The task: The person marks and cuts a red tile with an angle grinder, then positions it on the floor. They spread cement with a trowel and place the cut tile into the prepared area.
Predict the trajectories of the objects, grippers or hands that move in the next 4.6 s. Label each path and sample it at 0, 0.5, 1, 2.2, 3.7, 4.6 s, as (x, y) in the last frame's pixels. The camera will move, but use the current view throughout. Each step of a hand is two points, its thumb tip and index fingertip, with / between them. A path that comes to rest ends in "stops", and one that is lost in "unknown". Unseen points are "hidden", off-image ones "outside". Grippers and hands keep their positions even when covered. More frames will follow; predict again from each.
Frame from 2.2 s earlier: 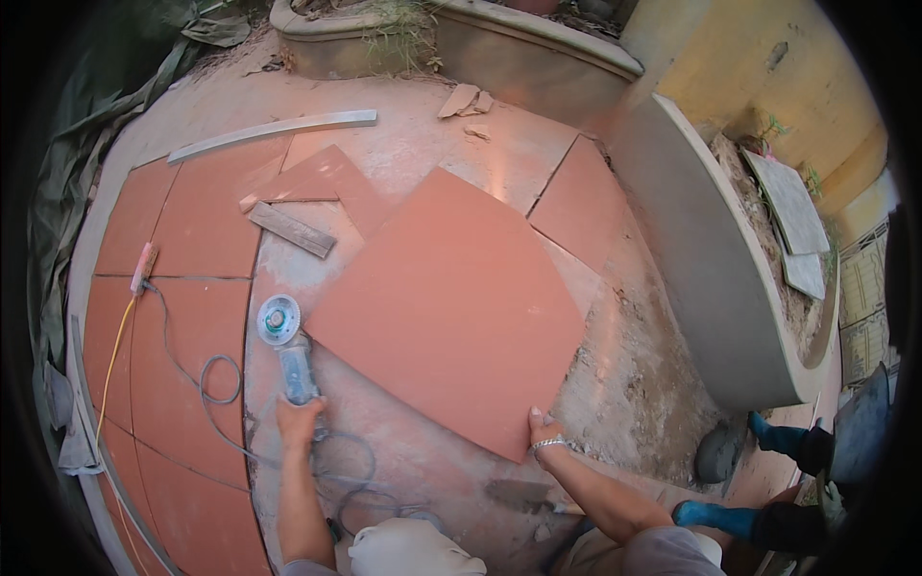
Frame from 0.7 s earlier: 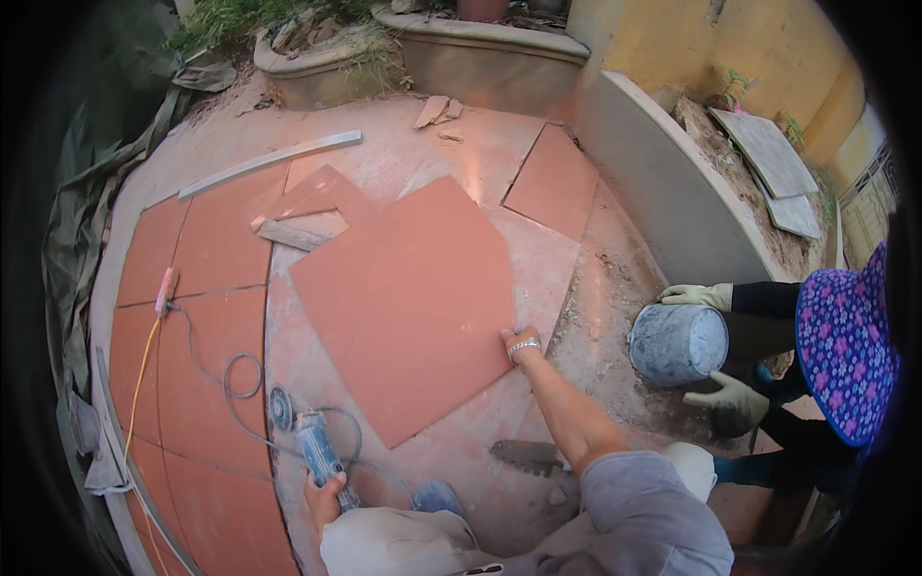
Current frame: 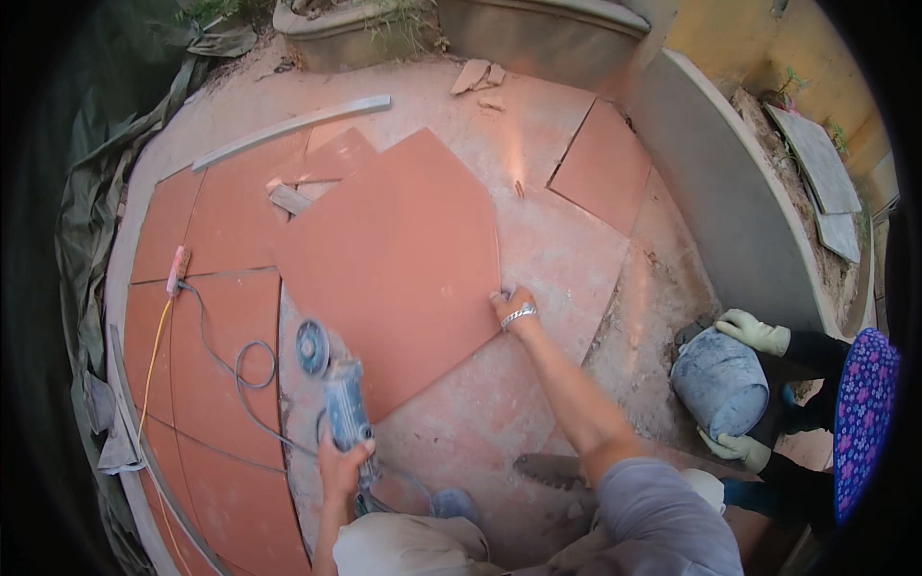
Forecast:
blue angle grinder: (344, 403) (501, 328) (534, 347) (468, 226) (469, 230) (469, 235)
left hand: (369, 442)/(354, 420) (472, 374)/(461, 337) (526, 355)/(514, 323) unknown
right hand: (488, 295)/(504, 295) (474, 367)/(488, 348) (510, 392)/(541, 353) (446, 257)/(490, 239) (450, 258)/(489, 239) (451, 266)/(489, 247)

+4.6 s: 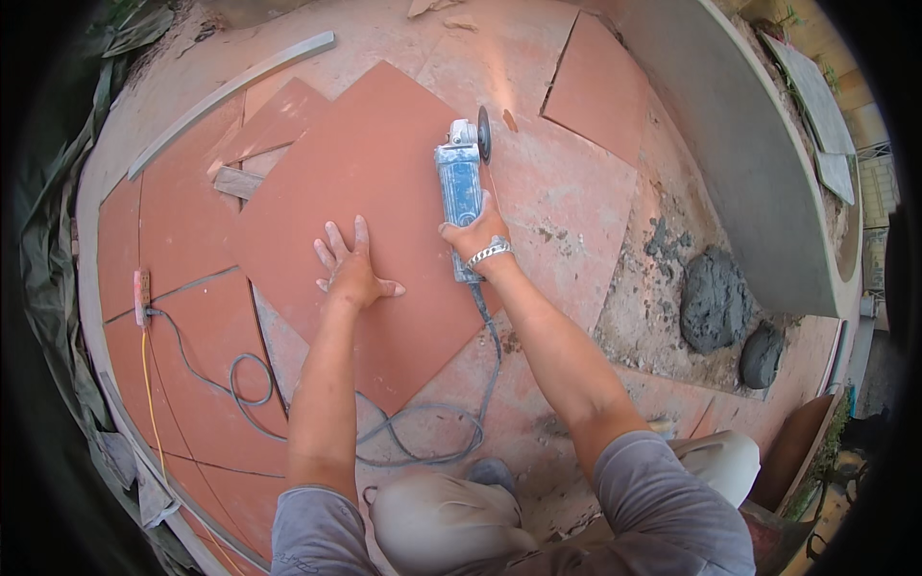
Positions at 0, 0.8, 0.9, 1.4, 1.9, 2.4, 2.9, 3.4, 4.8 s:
blue angle grinder: (460, 184) (463, 200) (463, 201) (465, 212) (468, 224) (473, 244) (477, 259) (483, 275) (495, 312)
right hand: (444, 227)/(484, 195) (446, 245)/(487, 208) (446, 247)/(487, 210) (449, 257)/(488, 219) (455, 271)/(491, 231) (461, 287)/(494, 248) (465, 305)/(499, 261) (473, 319)/(506, 273) (489, 355)/(513, 309)

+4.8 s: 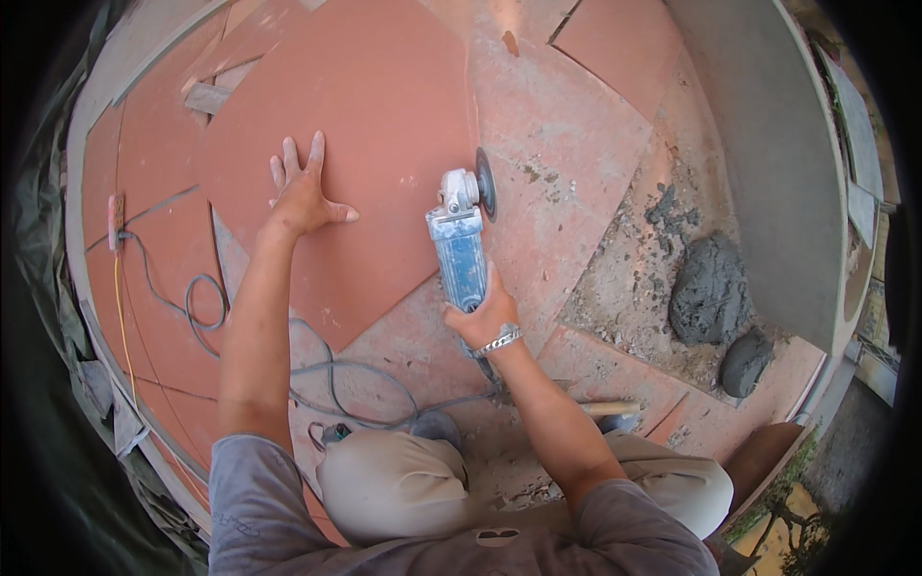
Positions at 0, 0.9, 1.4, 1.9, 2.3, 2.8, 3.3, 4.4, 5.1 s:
blue angle grinder: (461, 256) (466, 276) (465, 278) (444, 213) (436, 143) (438, 112) (436, 91) (439, 119) (439, 131)
right hand: (447, 305)/(484, 255) (454, 325)/(493, 278) (455, 329)/(490, 279) (429, 272)/(472, 225) (413, 198)/(465, 160) (409, 164)/(469, 128) (408, 140)/(468, 109) (414, 168)/(453, 142) (415, 180)/(451, 153)

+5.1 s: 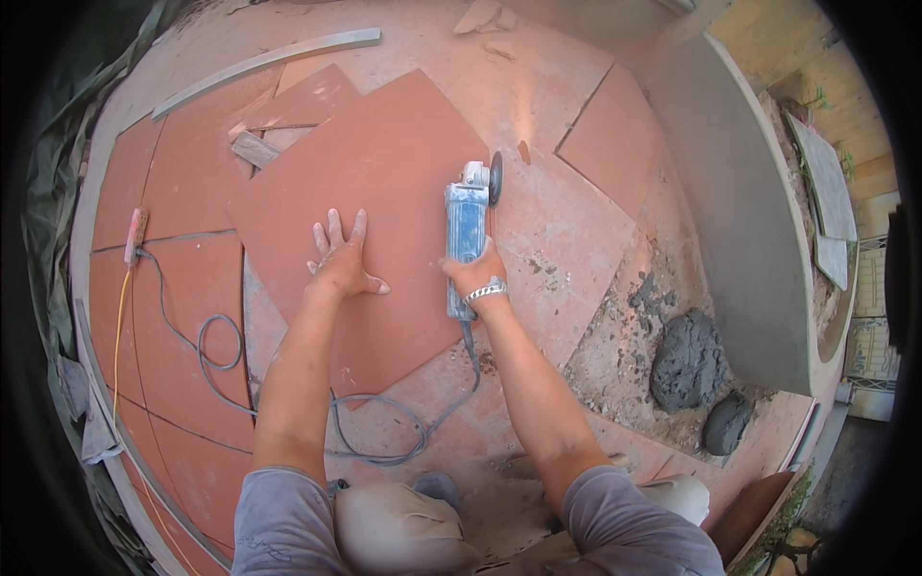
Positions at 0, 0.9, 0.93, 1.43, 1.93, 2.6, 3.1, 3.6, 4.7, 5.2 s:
blue angle grinder: (465, 225) (467, 248) (467, 248) (467, 259) (467, 271) (468, 284) (470, 298) (471, 310) (471, 330) (470, 333)
right hand: (444, 262)/(471, 244) (446, 288)/(483, 261) (446, 289)/(484, 261) (447, 300)/(485, 269) (448, 312)/(484, 282) (450, 326)/(485, 294) (453, 342)/(490, 304) (457, 351)/(490, 313) (461, 374)/(494, 332) (460, 379)/(495, 341)

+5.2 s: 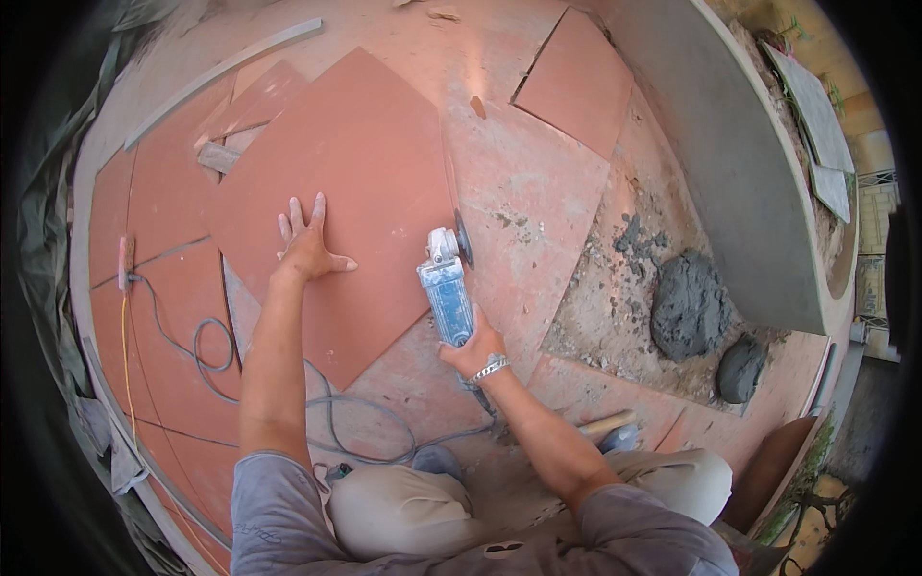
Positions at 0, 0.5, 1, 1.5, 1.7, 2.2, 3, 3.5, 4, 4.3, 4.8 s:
blue angle grinder: (447, 298) (448, 304) (449, 308) (448, 301) (447, 309) (437, 391) (314, 490) (286, 492) (268, 497) (265, 496) (261, 497)
right hand: (441, 346)/(475, 303) (444, 351)/(476, 308) (442, 357)/(476, 312) (435, 354)/(471, 305) (424, 366)/(452, 309) (381, 389)/(388, 348) (366, 449)/(358, 378) (380, 479)/(349, 438) (388, 428)/(368, 393) (381, 422)/(360, 385) (625, 363)/(620, 332)

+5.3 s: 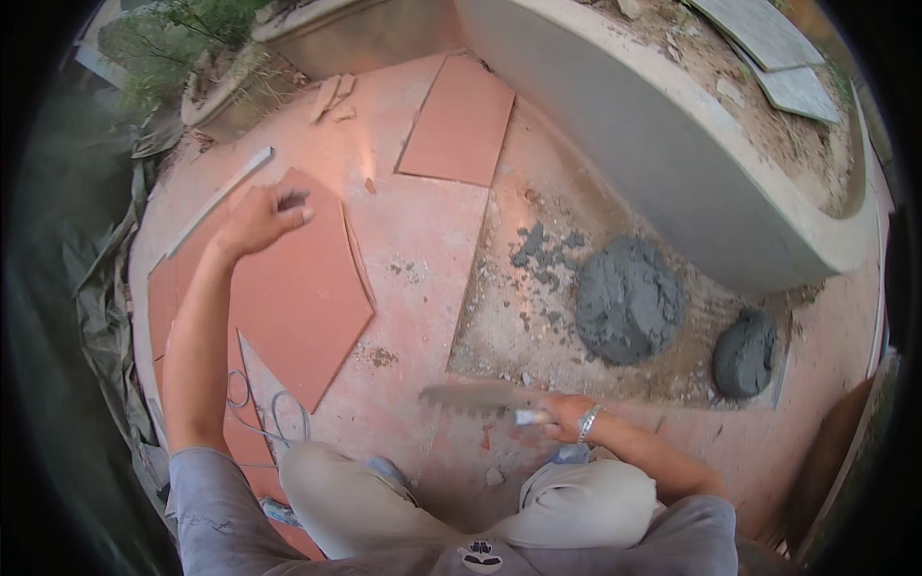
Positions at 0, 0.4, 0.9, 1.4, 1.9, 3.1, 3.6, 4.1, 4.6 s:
notched trowel with wooden handle: (497, 403) (629, 256) (521, 141) (514, 134) (467, 44) (513, 159) (506, 171) (651, 299) (615, 317)
small cut red tile: (457, 122) (457, 122) (457, 122) (459, 120) (444, 81) (293, 263) (298, 266) (277, 268) (277, 268)
left hand: (302, 223)/(297, 203) (269, 145)/(267, 123) (395, 207)/(388, 200) (435, 170)/(418, 167) (427, 130)/(430, 145) (249, 274)/(262, 280) (269, 257)/(259, 256) (374, 141)/(362, 141) (378, 155)/(362, 147)
right hand: (545, 429)/(546, 413) (629, 321)/(634, 304) (517, 194)/(533, 192) (496, 178)/(516, 186) (467, 101)/(487, 107) (506, 218)/(525, 217) (496, 211)/(511, 218) (620, 331)/(629, 342) (586, 340)/(593, 351)

